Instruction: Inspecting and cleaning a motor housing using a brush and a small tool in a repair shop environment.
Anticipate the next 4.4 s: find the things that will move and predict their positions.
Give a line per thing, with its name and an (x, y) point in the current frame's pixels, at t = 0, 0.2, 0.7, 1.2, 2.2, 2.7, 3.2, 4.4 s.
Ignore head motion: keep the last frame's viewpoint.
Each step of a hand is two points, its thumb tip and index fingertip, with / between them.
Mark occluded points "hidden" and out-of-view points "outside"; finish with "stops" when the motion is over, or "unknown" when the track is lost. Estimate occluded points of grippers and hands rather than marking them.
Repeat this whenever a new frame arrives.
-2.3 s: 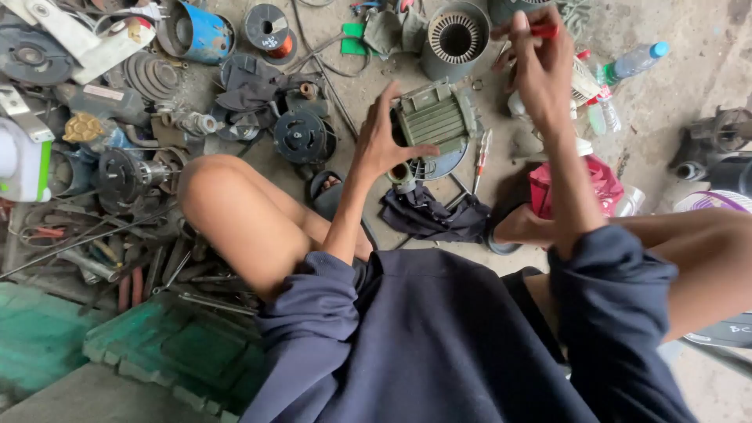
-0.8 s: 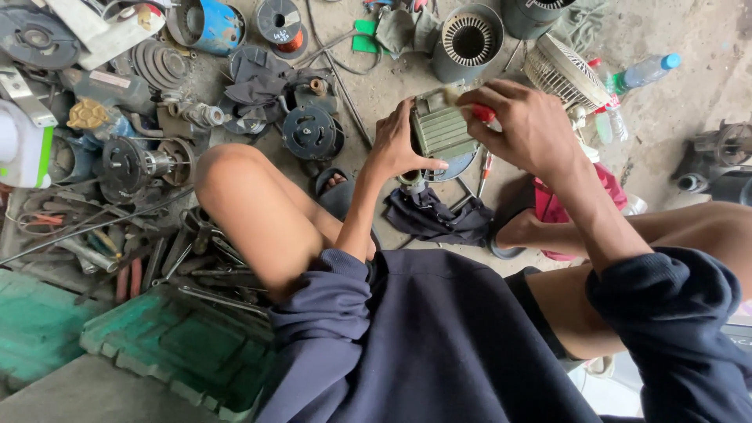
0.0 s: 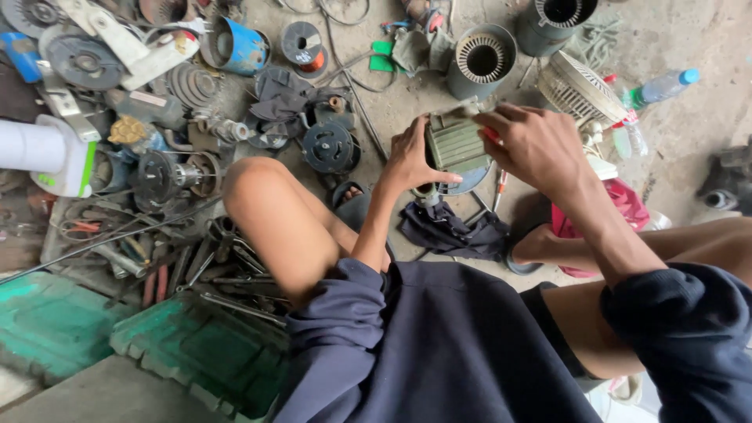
small paintbrush with red handle: (479, 125) (465, 132) (480, 119) (487, 121) (492, 113) (463, 137) (483, 132) (501, 118)
left hand: (459, 179)/(431, 120) (457, 179)/(429, 114) (452, 174)/(419, 109) stops
right hand: (486, 136)/(485, 123) (481, 143)/(463, 127) (489, 127)/(479, 110) (498, 128)/(487, 108) (496, 116)/(491, 100) (487, 152)/(469, 139) (499, 141)/(484, 121) (507, 127)/(499, 105)

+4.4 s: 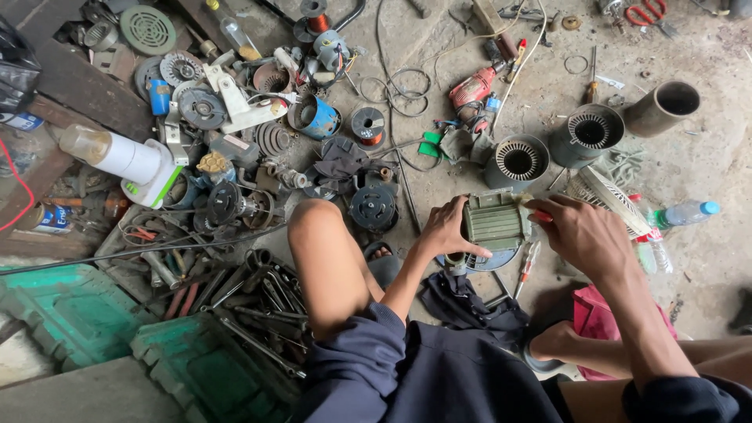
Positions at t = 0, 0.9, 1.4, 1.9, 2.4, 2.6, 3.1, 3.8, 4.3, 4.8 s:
small paintbrush with red handle: (533, 209) (522, 212) (503, 218) (527, 207) (544, 202) (509, 212) (512, 212) (526, 207) (539, 202) (494, 217)
right hand: (538, 217)/(533, 200) (533, 221)/(517, 200) (522, 236)/(498, 211) (546, 222)/(526, 200) (558, 219)/(543, 200) (520, 224)/(503, 207) (524, 226)/(505, 210) (532, 209)/(528, 197) (549, 218)/(537, 203) (493, 229)/(493, 222)

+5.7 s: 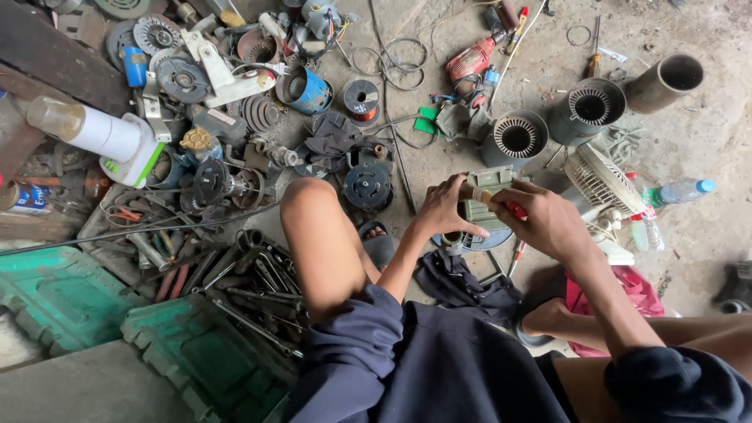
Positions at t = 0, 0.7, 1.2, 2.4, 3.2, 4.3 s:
small paintbrush with red handle: (493, 200) (557, 178) (549, 171) (545, 172) (513, 180) (535, 174)
left hand: (486, 235)/(465, 174) (484, 234)/(466, 173) (483, 233)/(466, 171) (466, 177)/(459, 172) (467, 180)/(466, 168) (452, 166)/(464, 172)
right hand: (498, 209)/(497, 201) (554, 184)/(557, 173) (553, 191)/(550, 179) (548, 184)/(553, 165) (512, 191)/(516, 179) (538, 183)/(544, 170)

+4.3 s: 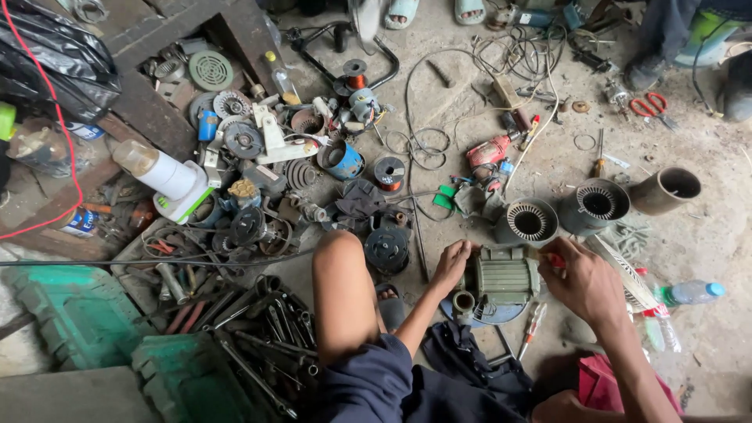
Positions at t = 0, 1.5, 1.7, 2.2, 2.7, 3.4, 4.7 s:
small paintbrush with red handle: (544, 256) (542, 263) (513, 270) (515, 271) (509, 279) (530, 270) (515, 274)
right hand: (547, 265)/(552, 254) (540, 269)/(550, 265) (520, 281)/(517, 270) (523, 280)/(517, 269) (521, 288)/(512, 277) (529, 276)/(527, 264) (520, 289)/(523, 283)

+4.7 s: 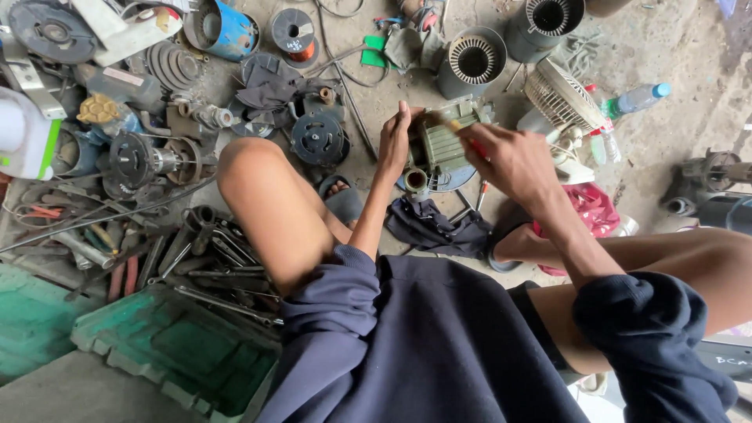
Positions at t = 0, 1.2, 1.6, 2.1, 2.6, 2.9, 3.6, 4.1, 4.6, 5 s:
small paintbrush with red handle: (461, 130) (495, 111) (480, 118) (459, 134) (477, 123) (478, 112) (474, 118) (461, 129) (466, 127) (480, 119)
left hand: (403, 100)/(426, 107) (380, 106)/(416, 118) (380, 103)/(416, 116) (381, 101)/(416, 114) (384, 101)/(418, 114) (383, 100)/(418, 114) (386, 100)/(419, 118) (386, 100)/(418, 119) (386, 99)/(418, 115) (394, 85)/(413, 108)
right hand: (469, 148)/(470, 140) (501, 120)/(497, 105) (482, 128)/(486, 115) (469, 141)/(468, 127) (475, 129)/(481, 117) (481, 129)/(479, 118) (483, 130)/(480, 114) (473, 139)/(463, 124) (474, 130)/(468, 118) (483, 127)/(481, 115)

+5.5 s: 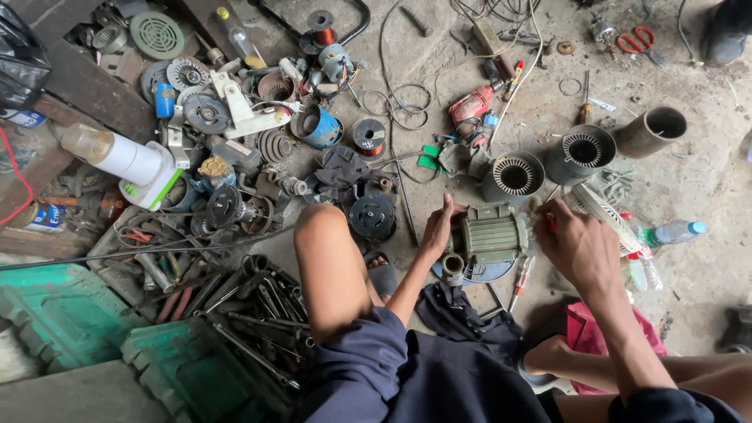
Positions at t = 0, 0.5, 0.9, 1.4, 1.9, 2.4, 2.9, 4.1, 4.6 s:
small paintbrush with red handle: (545, 214) (506, 224) (506, 222) (529, 213) (503, 225) (507, 219) (530, 216) (506, 221) (501, 224)
right hand: (543, 226)/(544, 214) (514, 233)/(509, 221) (515, 229)/(512, 218) (535, 221)/(535, 207) (516, 233)/(506, 221) (525, 230)/(518, 221) (539, 226)/(530, 216) (518, 230)/(507, 216) (515, 233)/(507, 222)

